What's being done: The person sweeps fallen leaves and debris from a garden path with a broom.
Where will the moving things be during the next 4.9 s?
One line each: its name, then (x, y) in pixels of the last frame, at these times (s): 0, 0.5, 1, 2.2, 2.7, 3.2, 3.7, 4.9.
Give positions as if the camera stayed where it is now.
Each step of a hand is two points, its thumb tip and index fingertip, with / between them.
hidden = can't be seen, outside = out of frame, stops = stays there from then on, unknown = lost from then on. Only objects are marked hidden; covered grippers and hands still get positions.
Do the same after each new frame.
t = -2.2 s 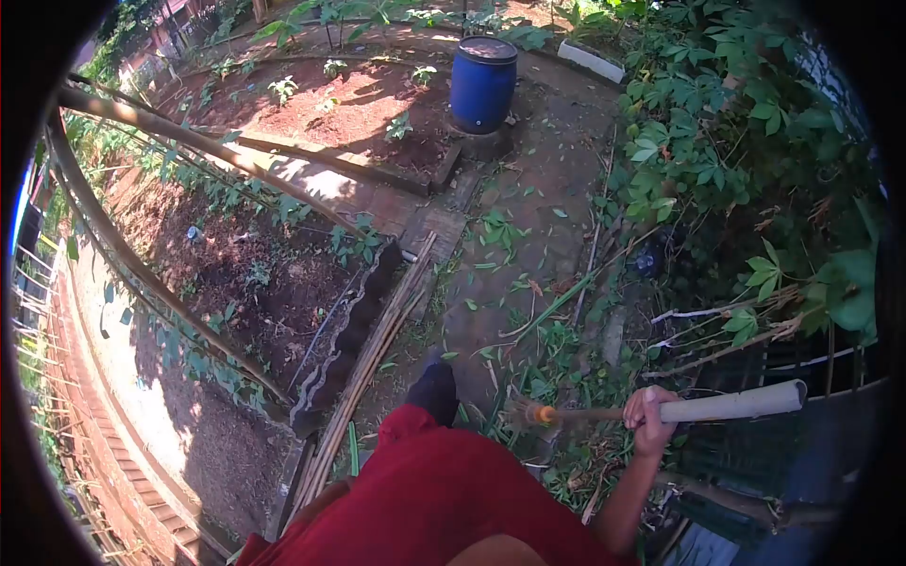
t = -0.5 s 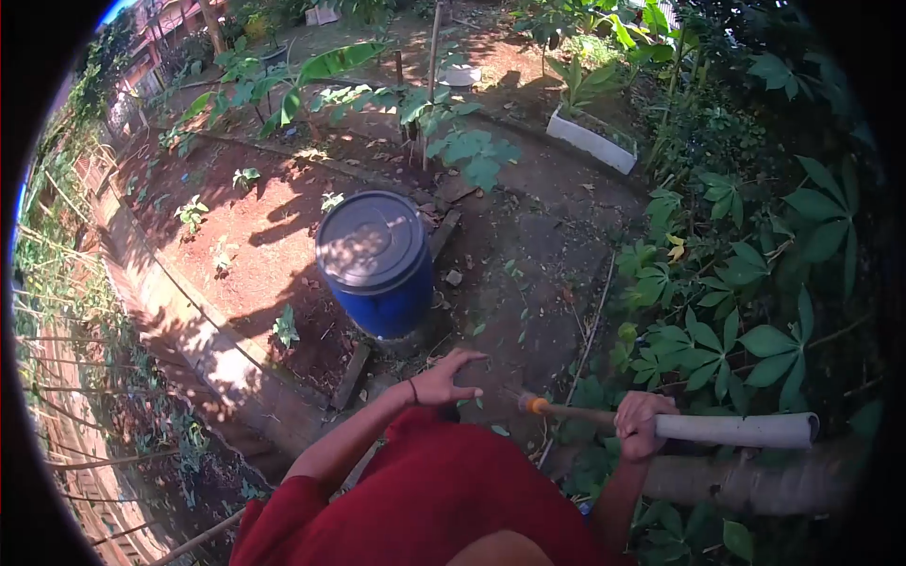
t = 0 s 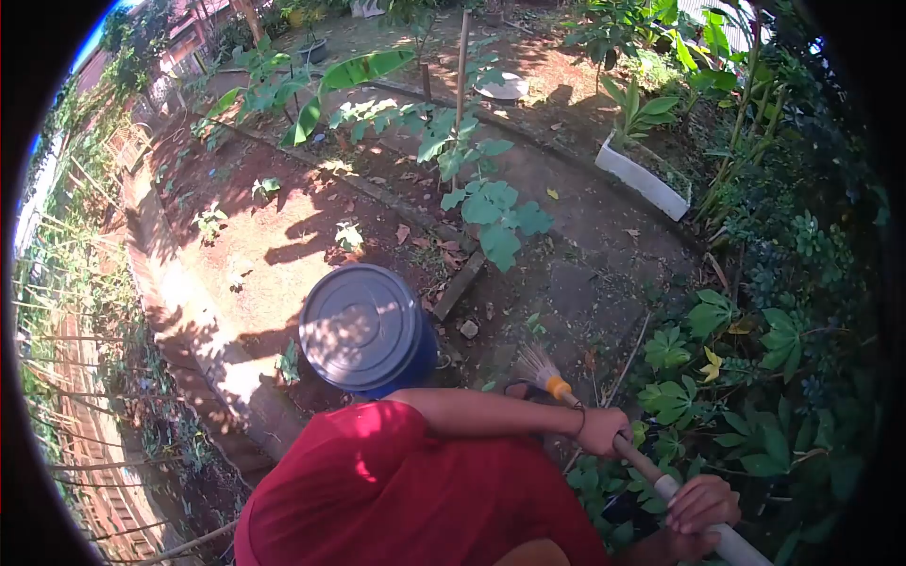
stick broom with orange collar and white-sleeved handle: (623, 446) (690, 221) (667, 160) (634, 106) (654, 109) (618, 104) (616, 83) (679, 118)
left hand: (615, 455)/(617, 448) (672, 266)/(667, 263) (655, 202)/(651, 201) (613, 136)/(607, 133) (655, 147)/(650, 151) (611, 142)/(605, 143) (608, 114)/(605, 115) (668, 148)/(670, 151)
right hand: (710, 539)/(688, 525) (842, 251)/(816, 248) (775, 156)/(764, 176) (688, 101)/(688, 113) (678, 64)/(682, 73) (636, 66)/(646, 72) (646, 64)/(651, 72) (695, 81)/(700, 87)

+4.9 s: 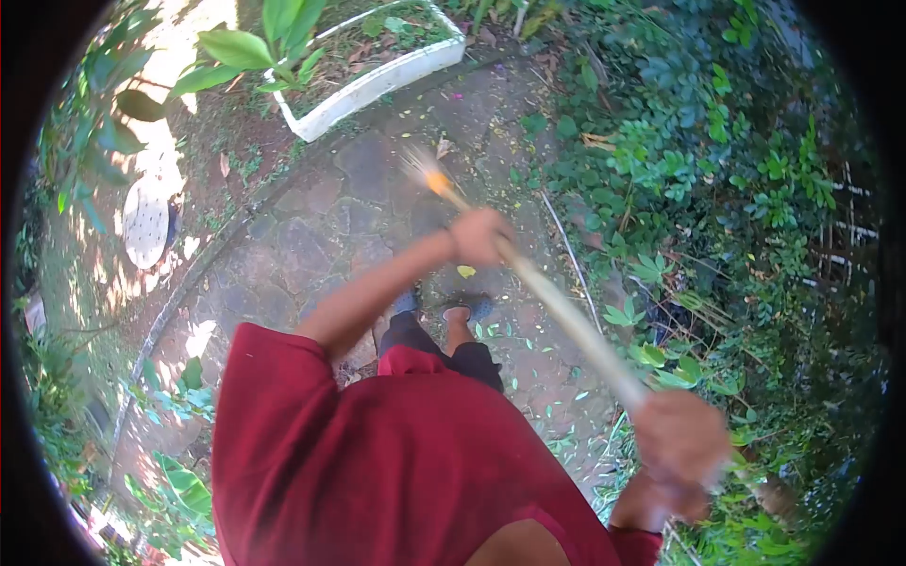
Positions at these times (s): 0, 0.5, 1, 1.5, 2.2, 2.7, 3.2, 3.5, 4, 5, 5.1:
stick broom with orange collar and white-sleeved handle: (504, 249) (624, 315) (587, 257) (606, 307) (610, 314) (642, 365) (643, 383) (574, 360) (618, 363) (592, 76) (617, 54)
left hand: (502, 259)/(508, 252) (606, 327)/(610, 321) (561, 256)/(561, 252) (576, 310)/(572, 305) (575, 315)/(574, 313) (608, 370)/(607, 366) (618, 393)/(615, 388) (554, 363)/(554, 358) (604, 373)/(603, 365) (570, 139)/(567, 137) (593, 121)/(591, 119)
right hand: (636, 464)/(661, 463) (713, 438)/(713, 447) (631, 362)/(646, 368) (688, 427)/(692, 429) (691, 424)/(684, 434) (722, 478)/(720, 475) (671, 493)/(677, 503) (681, 495)/(674, 493) (742, 537)/(717, 532) (752, 47)/(751, 106) (799, 48)/(792, 102)

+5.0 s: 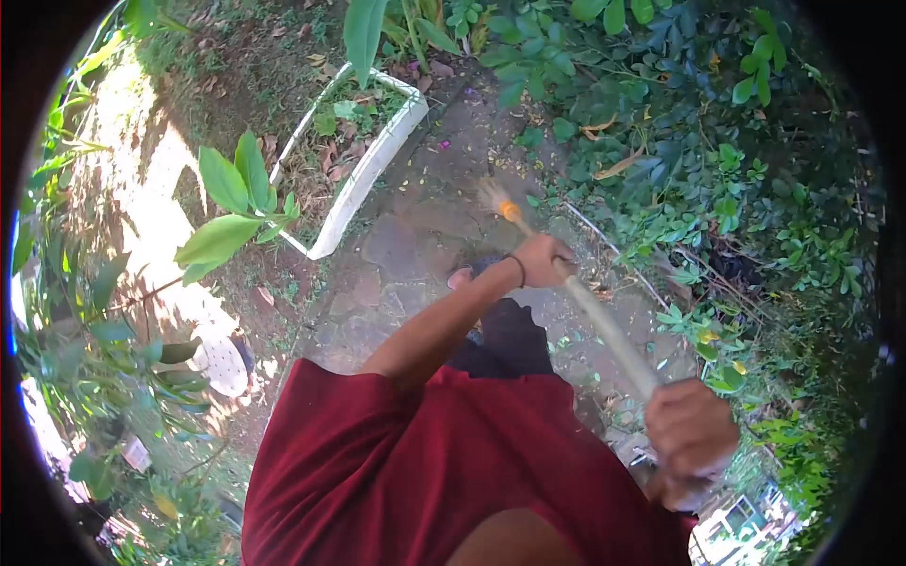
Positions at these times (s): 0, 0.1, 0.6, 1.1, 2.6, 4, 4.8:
stick broom with orange collar and white-sleeved handle: (563, 273) (586, 242) (579, 187) (585, 217) (559, 316) (471, 280) (539, 371)
left hand: (565, 273)/(563, 267) (583, 257)/(581, 250) (560, 213)/(561, 212) (551, 242)/(538, 231) (518, 304)/(508, 292) (458, 292)/(447, 280) (496, 353)/(495, 342)
right hand: (673, 498)/(686, 463) (755, 499)/(746, 458) (641, 247)/(656, 288) (712, 435)/(673, 444) (625, 505)/(606, 508) (551, 446)/(544, 461) (582, 496)/(553, 515)

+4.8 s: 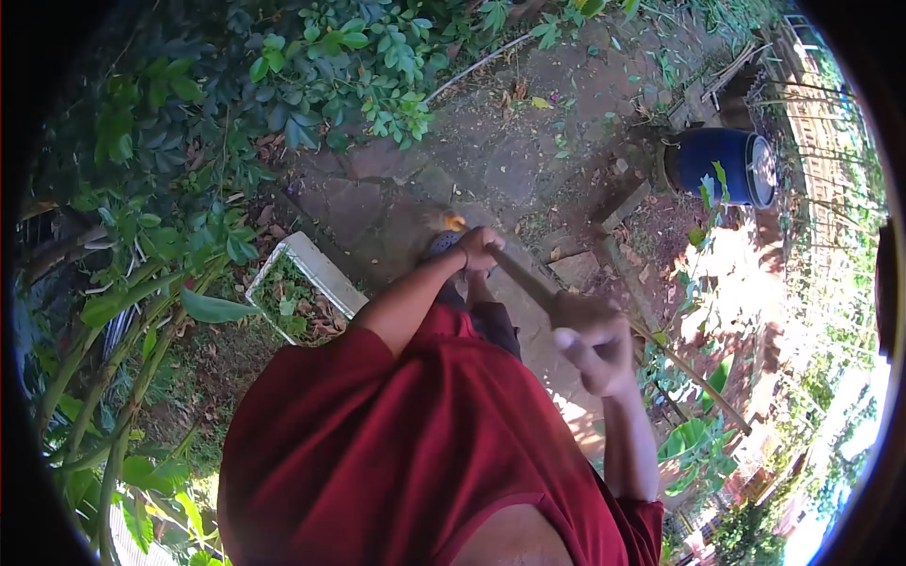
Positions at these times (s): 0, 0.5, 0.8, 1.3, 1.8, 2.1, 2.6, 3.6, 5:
stick broom with orange collar and white-sleeved handle: (494, 252) (639, 288) (613, 327) (690, 297) (694, 244) (685, 266) (712, 190) (684, 240) (694, 355)
left hand: (500, 256)/(489, 254) (625, 299)/(607, 291) (577, 339)/(575, 324) (637, 295)/(631, 284) (642, 240)/(639, 231) (617, 281)/(614, 268) (660, 201)/(657, 191) (630, 253)/(630, 243) (645, 351)/(648, 342)
right hand: (552, 337)/(580, 357) (741, 439)/(720, 436) (625, 371)/(643, 391) (740, 374)/(732, 391) (729, 327)/(723, 352) (771, 267)/(763, 296) (767, 183)/(764, 216) (738, 206)/(731, 233) (736, 377)/(728, 397)

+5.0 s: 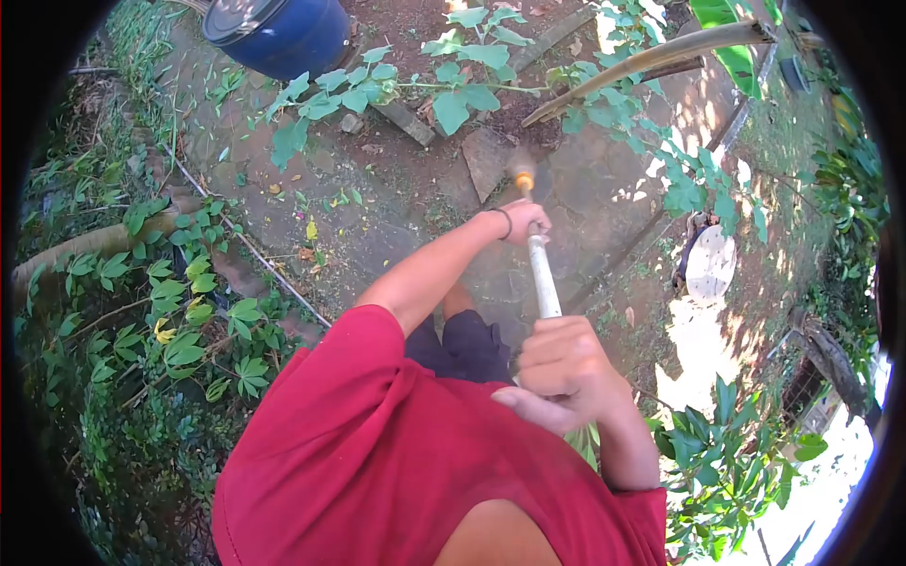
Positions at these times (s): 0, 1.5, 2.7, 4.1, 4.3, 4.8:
stick broom with orange collar and white-sleeved handle: (534, 231) (368, 237) (257, 207) (222, 283) (179, 248) (207, 282)
left hand: (544, 245)/(530, 236) (389, 251)/(387, 246) (322, 212)/(315, 209) (291, 278)/(289, 272) (222, 232)/(221, 234) (222, 267)/(225, 262)
right hand: (504, 404)/(560, 404) (392, 344)/(443, 349) (175, 305)/(189, 305) (148, 356)/(152, 354) (168, 346)/(174, 341) (122, 370)/(119, 340)

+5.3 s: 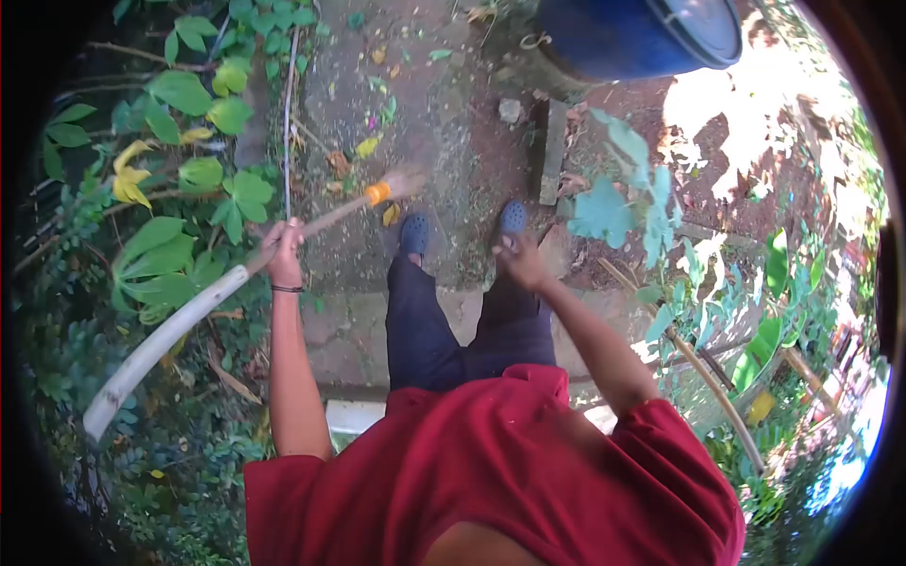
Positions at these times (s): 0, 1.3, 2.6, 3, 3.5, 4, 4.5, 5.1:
stick broom with orange collar and white-sleeved handle: (280, 243) (295, 282) (332, 236) (337, 230) (351, 211) (349, 210) (324, 246) (340, 228)
handful of dry brown leaves: hidden (566, 185) (584, 200) (592, 210) (588, 238) (582, 236) (539, 212) (400, 118)
left hand: (292, 220)/(292, 241) (263, 273)/(275, 293) (315, 207)/(325, 236) (322, 205)/(333, 232) (344, 189)/(353, 211) (344, 197)/(355, 217) (303, 238)/(317, 256) (333, 223)/(341, 246)
right hand: (500, 255)/(514, 230) (567, 191)/(566, 169) (586, 200)/(590, 193) (592, 209)/(597, 210) (589, 229)/(592, 225) (583, 222)/(581, 222) (542, 195)/(539, 195) (437, 117)/(433, 119)

